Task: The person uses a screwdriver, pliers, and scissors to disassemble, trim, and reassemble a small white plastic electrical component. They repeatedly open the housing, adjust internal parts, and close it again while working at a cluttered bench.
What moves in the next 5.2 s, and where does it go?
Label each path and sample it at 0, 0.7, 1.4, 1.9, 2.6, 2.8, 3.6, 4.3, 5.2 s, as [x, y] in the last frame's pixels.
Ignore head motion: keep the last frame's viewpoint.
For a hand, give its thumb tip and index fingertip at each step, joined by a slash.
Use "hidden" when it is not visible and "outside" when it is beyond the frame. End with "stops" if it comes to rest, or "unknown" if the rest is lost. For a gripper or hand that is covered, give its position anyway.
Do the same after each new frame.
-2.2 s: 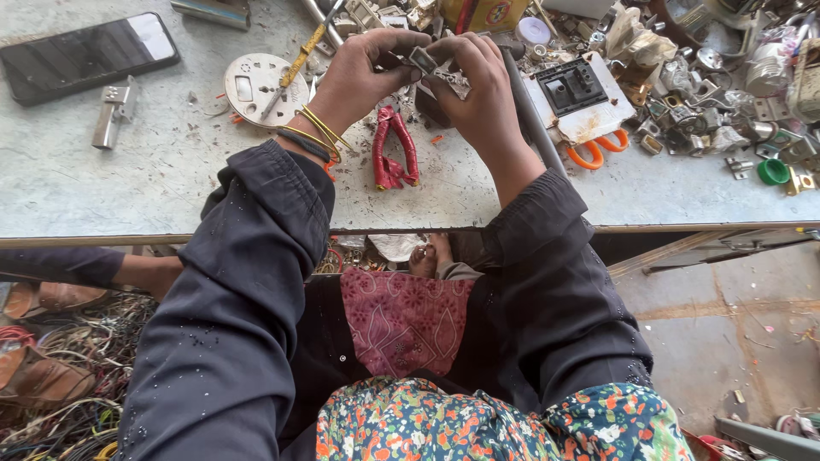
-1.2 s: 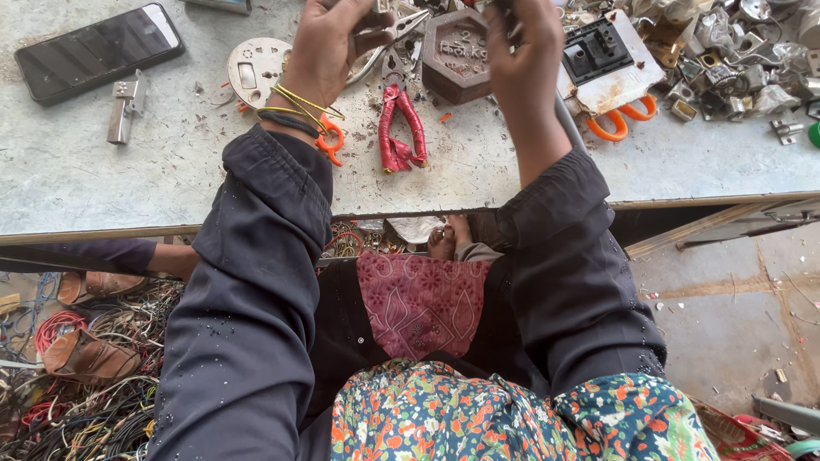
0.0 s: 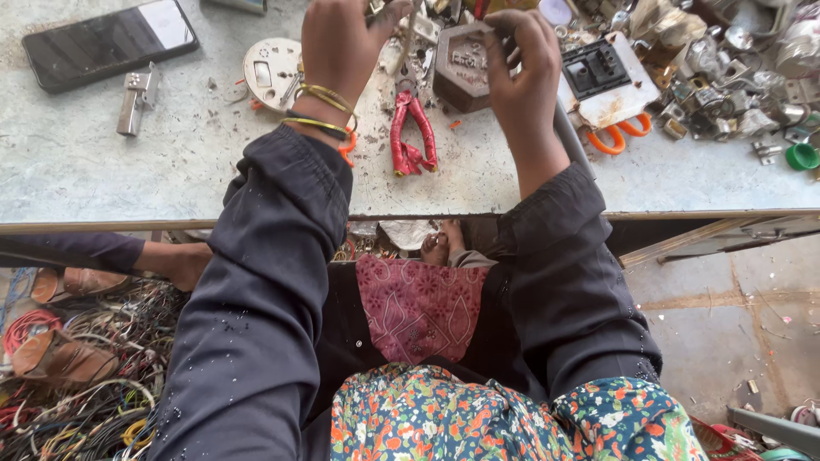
small white rectangular electrical component: hidden [371, 204] [340, 325] [333, 342] [333, 335] [337, 335] [337, 333] [307, 362] [318, 342]
silver long-nose pliers: [410, 28] [415, 316] [373, 396] [374, 397] [375, 391] [379, 390] [373, 395] [358, 402] [360, 390]
left hand: [410, 10]/[380, 9] [348, 196]/[382, 153] [330, 345]/[340, 301] [333, 356]/[339, 323] [341, 354]/[343, 320] [341, 355]/[345, 320] [339, 355]/[344, 312] [314, 381]/[324, 334] [290, 348]/[334, 343]
right hand: [485, 27]/[487, 19] [448, 270]/[445, 278] [399, 390]/[400, 396] [390, 396]/[397, 400] [390, 386]/[397, 394] [396, 382]/[399, 391] [400, 380]/[387, 390] [373, 399]/[379, 412] [379, 391]/[381, 397]

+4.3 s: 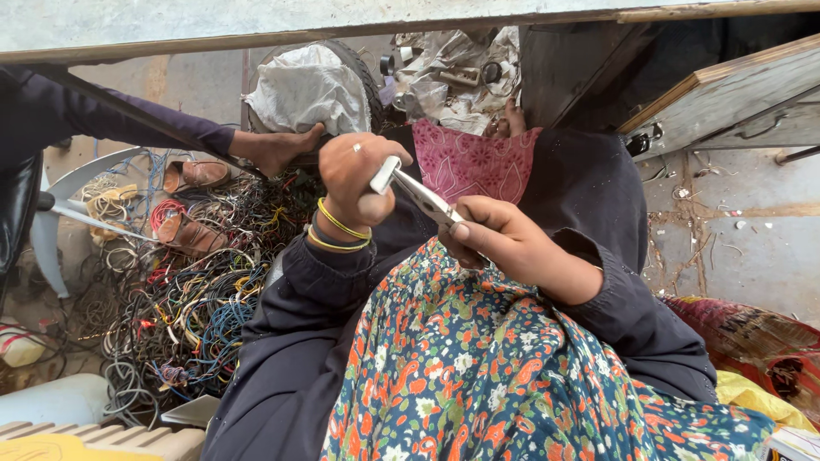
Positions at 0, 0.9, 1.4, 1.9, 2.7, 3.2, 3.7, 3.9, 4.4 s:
small white rectangular electrical component: [384, 174] [396, 153] [400, 160] [397, 160] [392, 162] [386, 151] [384, 150] [378, 151] [374, 159]
silver long-nose pliers: [442, 213] [447, 194] [450, 198] [455, 190] [444, 195] [441, 195] [444, 189] [432, 210] [435, 217]
left hand: [393, 187]/[402, 152] [365, 143]/[412, 168] [379, 127]/[406, 178] [376, 127]/[396, 182] [379, 141]/[397, 182] [380, 148]/[390, 172] [347, 133]/[404, 161] [341, 144]/[390, 173] [345, 163]/[387, 167]
right hand: [456, 227]/[461, 245] [463, 215]/[464, 227] [456, 217]/[465, 222] [454, 210]/[475, 203] [445, 224]/[453, 213] [450, 221]/[455, 222] [453, 209]/[454, 219] [451, 227]/[448, 238] [454, 232]/[450, 235]

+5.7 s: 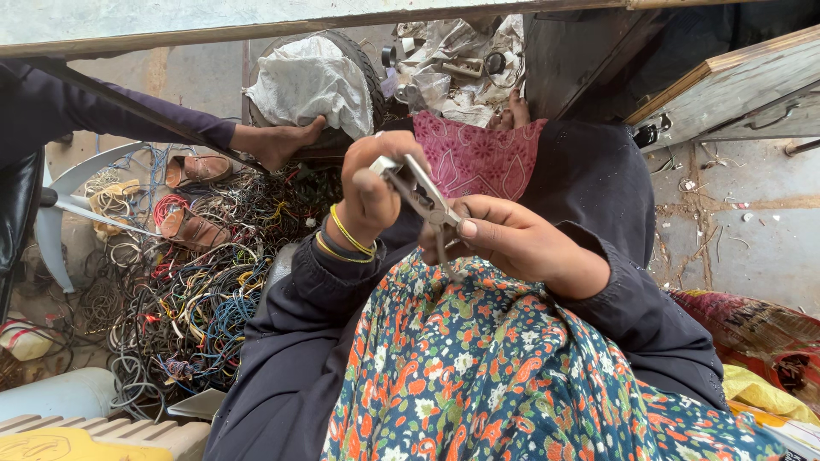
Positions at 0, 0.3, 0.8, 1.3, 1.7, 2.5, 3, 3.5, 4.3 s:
small white rectangular electrical component: [384, 166] [389, 153] [392, 149] [393, 144] [399, 136] [370, 114] [337, 77] [363, 74] [340, 106]
silver long-nose pliers: [439, 213] [441, 203] [442, 201] [442, 198] [445, 192] [448, 180] [440, 32] outside outside
left hand: [364, 181]/[421, 161] [367, 147]/[418, 163] [375, 148]/[417, 154] [382, 156]/[423, 152] [388, 146]/[442, 130] [356, 109]/[393, 84] [322, 80]/[348, 61] [343, 74]/[371, 39] [311, 104]/[346, 71]
right hand: [469, 223]/[436, 231] [462, 218]/[446, 230] [465, 209]/[453, 231] [472, 203]/[442, 218] [475, 199]/[448, 212] [480, 186]/[455, 208] [476, 67]/[494, 62] unknown

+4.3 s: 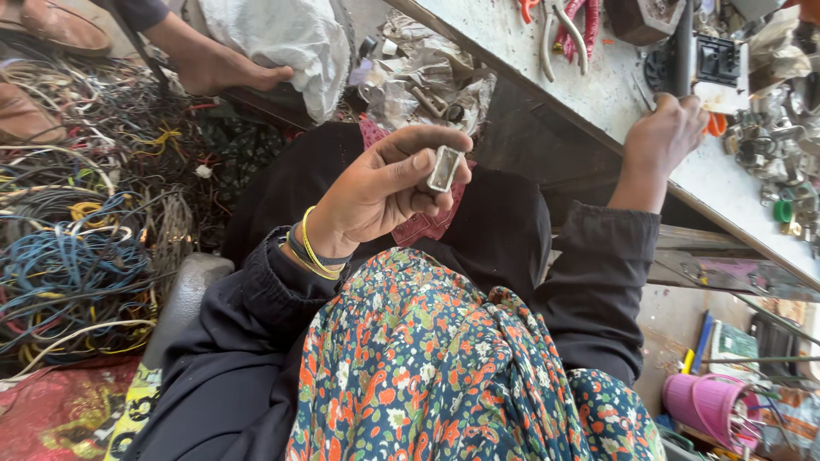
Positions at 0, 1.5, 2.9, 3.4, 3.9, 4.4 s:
small white rectangular electrical component: [443, 168] [407, 143] [433, 226] [455, 247] [541, 221] [587, 212]
silver long-nose pliers: [557, 15] [557, 15] [557, 15] [557, 15] [557, 15] [500, 15]
green-handled screwdriver: hidden hidden [530, 286] [507, 278] [602, 266] [645, 255]
left hand: [421, 152]/[462, 139] [386, 152]/[426, 127] [414, 230]/[439, 199] [440, 249]/[448, 229] [487, 146]/[484, 111] [477, 22]/outside
right hand: [654, 109]/[660, 94] [429, 198]/[422, 190] [474, 251]/[486, 225] [450, 258]/[471, 235] [531, 232]/[560, 218] [571, 218]/[598, 203]

